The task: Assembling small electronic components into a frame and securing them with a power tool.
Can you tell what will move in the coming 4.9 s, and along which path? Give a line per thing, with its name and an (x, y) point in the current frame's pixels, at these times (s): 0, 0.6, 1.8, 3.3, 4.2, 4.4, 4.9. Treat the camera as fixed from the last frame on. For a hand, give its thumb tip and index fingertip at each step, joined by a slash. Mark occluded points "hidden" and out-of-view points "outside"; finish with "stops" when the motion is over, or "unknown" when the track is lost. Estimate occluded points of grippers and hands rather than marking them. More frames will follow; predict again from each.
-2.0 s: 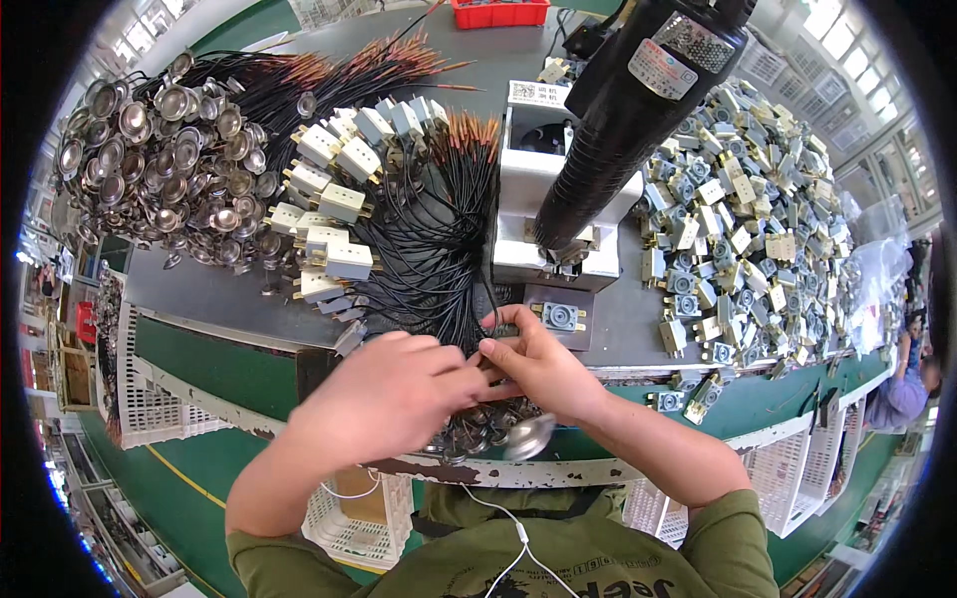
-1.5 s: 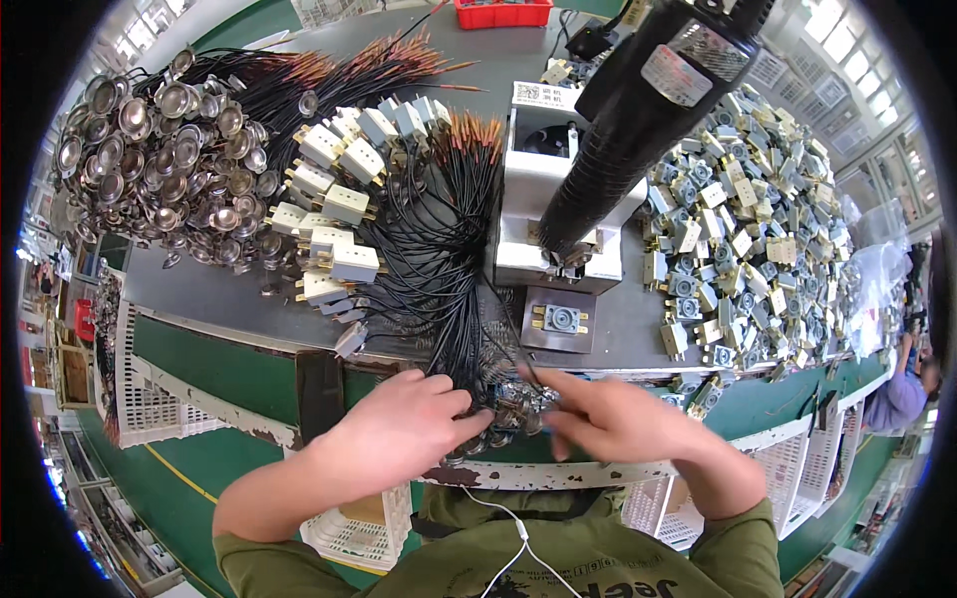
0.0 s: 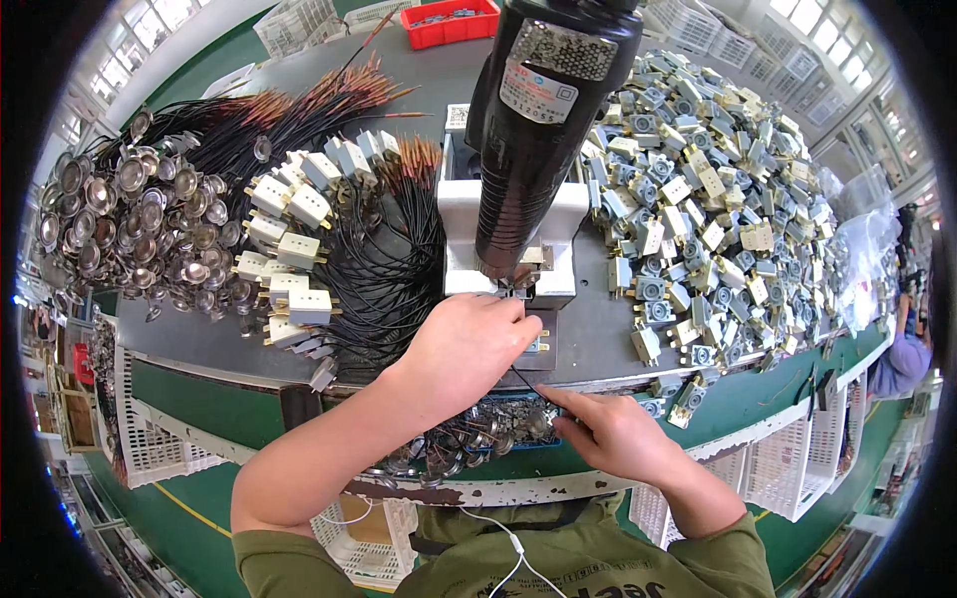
black electric screwdriver: (538, 123) (538, 123) (538, 123) (538, 123) (538, 123) (538, 123) (748, 243)
metal disc with black wire: (550, 407) (611, 366) (553, 406) (514, 369) (531, 341) (524, 340) (522, 342)
left hand: (511, 347)/(514, 338) (509, 379)/(520, 352) (522, 417)/(504, 396) (498, 377)/(513, 345) (516, 365)/(525, 331) (515, 351)/(525, 320) (516, 354)/(512, 331)
right hand: (562, 428)/(542, 387) (597, 377)/(601, 340) (554, 424)/(537, 386) (580, 272)/(654, 209) (614, 312)/(655, 252) (507, 225)/(652, 66) (633, 201)/(777, 48)

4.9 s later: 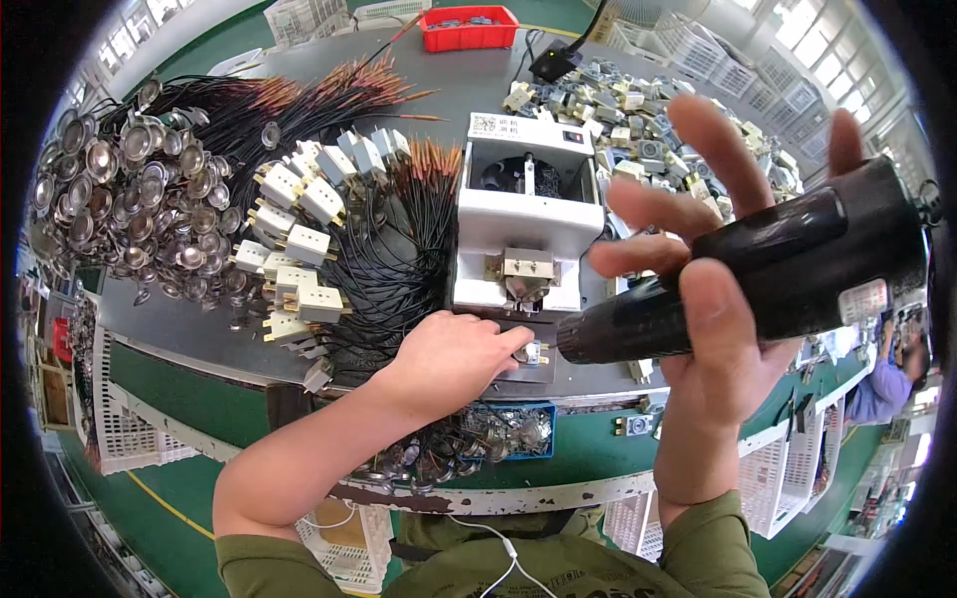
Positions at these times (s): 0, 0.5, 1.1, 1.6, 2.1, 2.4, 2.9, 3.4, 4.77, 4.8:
black electric screwdriver: (755, 277) (684, 240) (676, 247) (671, 259) (667, 222) (670, 232) (674, 236) (661, 215) (692, 305) (692, 304)
right hand: (707, 242)/(816, 112) (611, 213)/(764, 136) (580, 222)/(745, 126) (559, 221)/(734, 119) (552, 209)/(716, 94) (554, 223)/(719, 102) (566, 218)/(735, 107) (564, 185)/(714, 96) (596, 299)/(745, 190) (594, 298)/(742, 189)

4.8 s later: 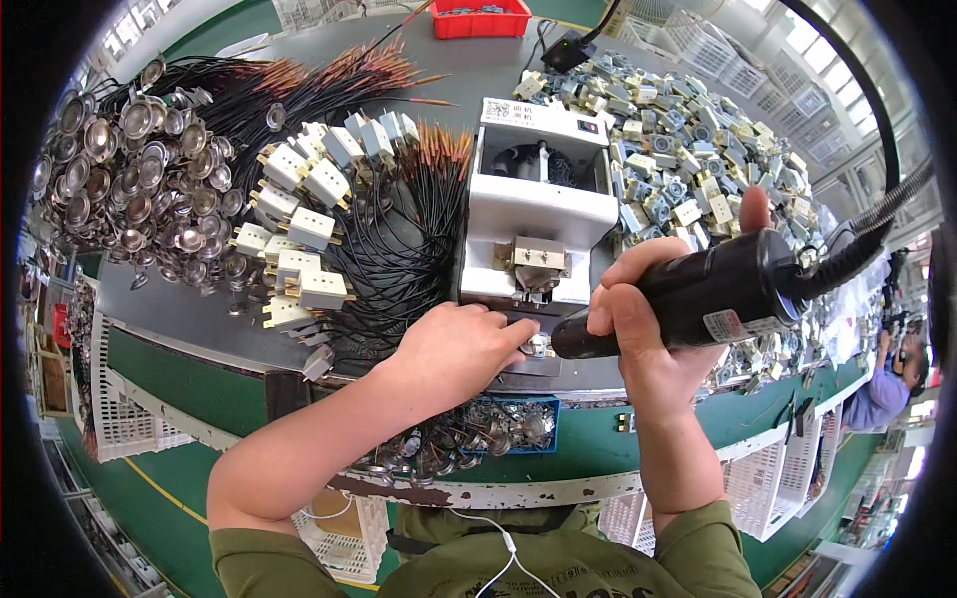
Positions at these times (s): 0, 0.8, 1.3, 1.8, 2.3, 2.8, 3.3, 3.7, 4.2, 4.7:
black electric screwdriver: (695, 299) (668, 302) (713, 310) (683, 281) (656, 292) (658, 287) (656, 254) (663, 280) (654, 305) (674, 305)
right hand: (601, 288)/(750, 184) (559, 303)/(718, 185) (778, 341)/(755, 159) (594, 289)/(729, 153) (555, 311)/(685, 154) (561, 294)/(689, 157) (596, 342)/(616, 126) (553, 322)/(621, 165) (719, 320)/(655, 160) (586, 303)/(715, 184)

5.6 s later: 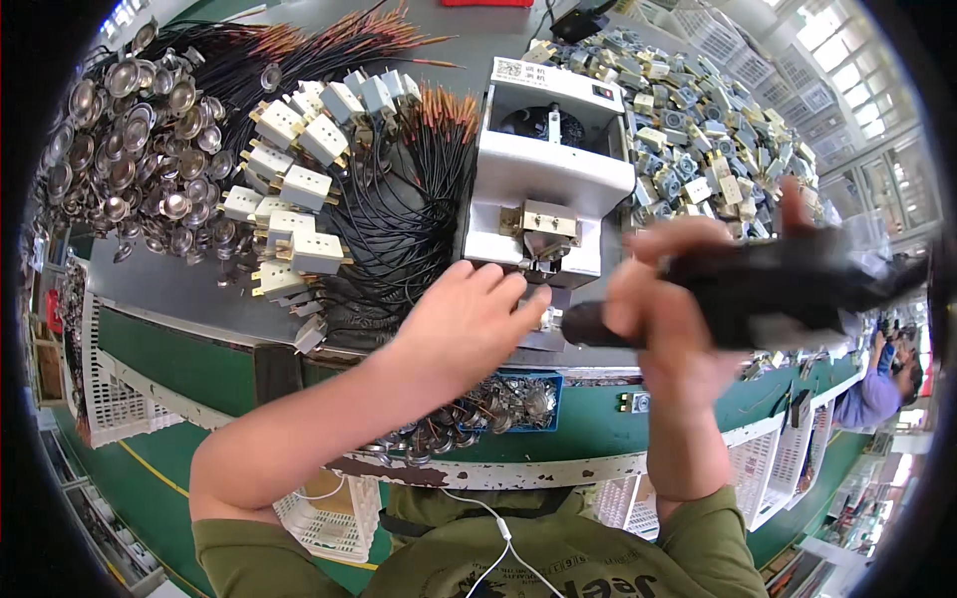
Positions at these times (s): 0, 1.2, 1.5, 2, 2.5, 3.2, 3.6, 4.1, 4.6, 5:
black electric screwdriver: (733, 296) (792, 270) (733, 231) (710, 215) (643, 130) (676, 144) (747, 265) (664, 244) (605, 220) (594, 217)
metal disc with black wire: (544, 320) (533, 316) (533, 316) (533, 316) (533, 316) (535, 317) (523, 315) hidden hidden hidden
left hand: (514, 336)/(531, 309) (533, 420)/(534, 416) (540, 423)/(544, 413) (537, 417)/(543, 403) (510, 406)/(535, 389) (499, 328)/(506, 320) (506, 330)/(514, 322) (496, 337)/(508, 322) (497, 334)/(501, 323) (501, 321)/(497, 309)
right hand: (657, 296)/(801, 167) (805, 235)/(881, 170) (695, 198)/(818, 156) (611, 191)/(757, 104) (537, 200)/(579, 6) (541, 165)/(651, 46) (628, 235)/(794, 121) (516, 281)/(648, 122) (502, 254)/(614, 97) (498, 264)/(571, 91)

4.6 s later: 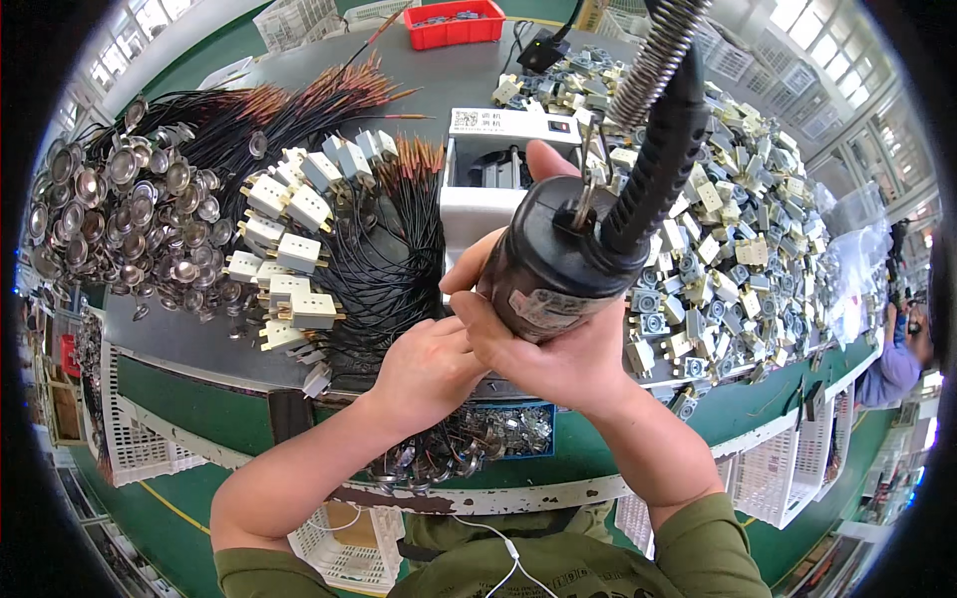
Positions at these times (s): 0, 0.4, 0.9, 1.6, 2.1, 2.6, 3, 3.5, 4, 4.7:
black electric screwdriver: (556, 262) (547, 261) (575, 277) (636, 227) (597, 240) (546, 212) (575, 262) (594, 309) (585, 300) (721, 251)
grey thermostat housing with brass tabs: (513, 353) (513, 353) (513, 353) (513, 353) (513, 353) (513, 353) hidden hidden hidden (530, 375)
left hand: (490, 368)/(492, 358) (493, 356)/(489, 345) (500, 358)/(500, 340) (503, 366)/(504, 342) (505, 363)/(493, 349) (505, 366)/(486, 355) (507, 363)/(487, 349) (508, 368)/(495, 346) (507, 365)/(493, 343) (500, 385)/(524, 363)
right hand: (469, 301)/(554, 143) (465, 311)/(512, 145) (477, 310)/(547, 152) (727, 266)/(651, 81) (493, 261)/(610, 113) (463, 256)/(520, 124) (472, 302)/(546, 146) (510, 331)/(588, 171) (477, 320)/(553, 182) (664, 235)/(744, 161)

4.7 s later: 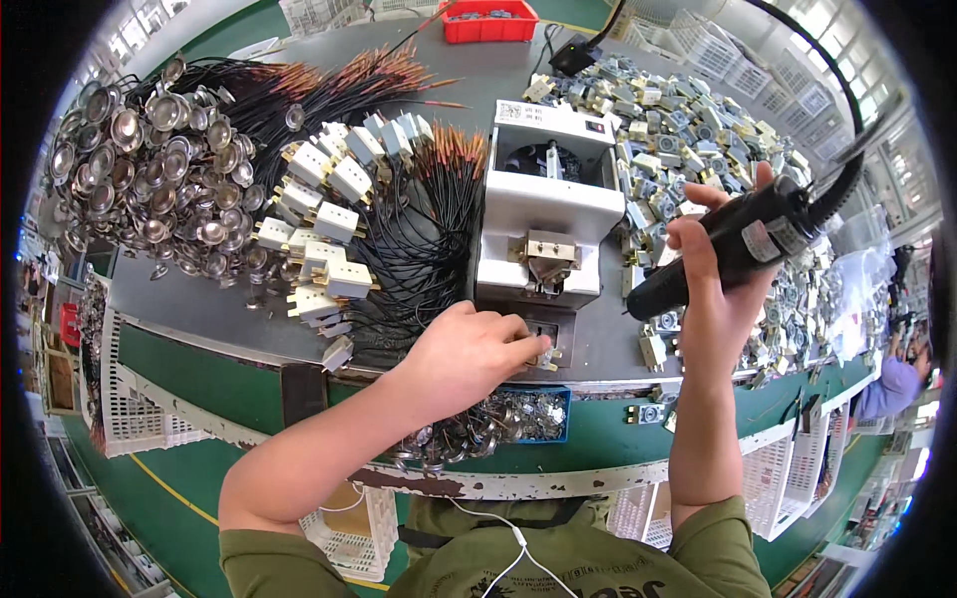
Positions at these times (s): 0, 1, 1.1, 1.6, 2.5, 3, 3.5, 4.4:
black electric screwdriver: (730, 247) (693, 175) stops
grey thermostat housing with brass tabs: (547, 357) (332, 151) stops
grey thermostat housing with brass tabs: hidden (613, 358) (607, 363) (576, 342) (541, 333) stops
metal disc with black wire: hidden hidden hidden hidden (485, 435) (570, 437) (607, 391) (590, 373)
left hand: (516, 368)/(541, 348) (468, 320)/(455, 314) (461, 320)/(455, 315) (459, 305)/(449, 296) (463, 320)/(457, 307) (445, 325)/(442, 308) (530, 346)/(530, 337) (503, 382)/(513, 364)
right hand: (682, 228)/(753, 169) (619, 369)/(630, 350) (612, 371)/(620, 364) (581, 358)/(579, 323) (545, 364)/(536, 341) (538, 455)/(509, 437) (576, 407)/(566, 394) (563, 400)/(557, 362)

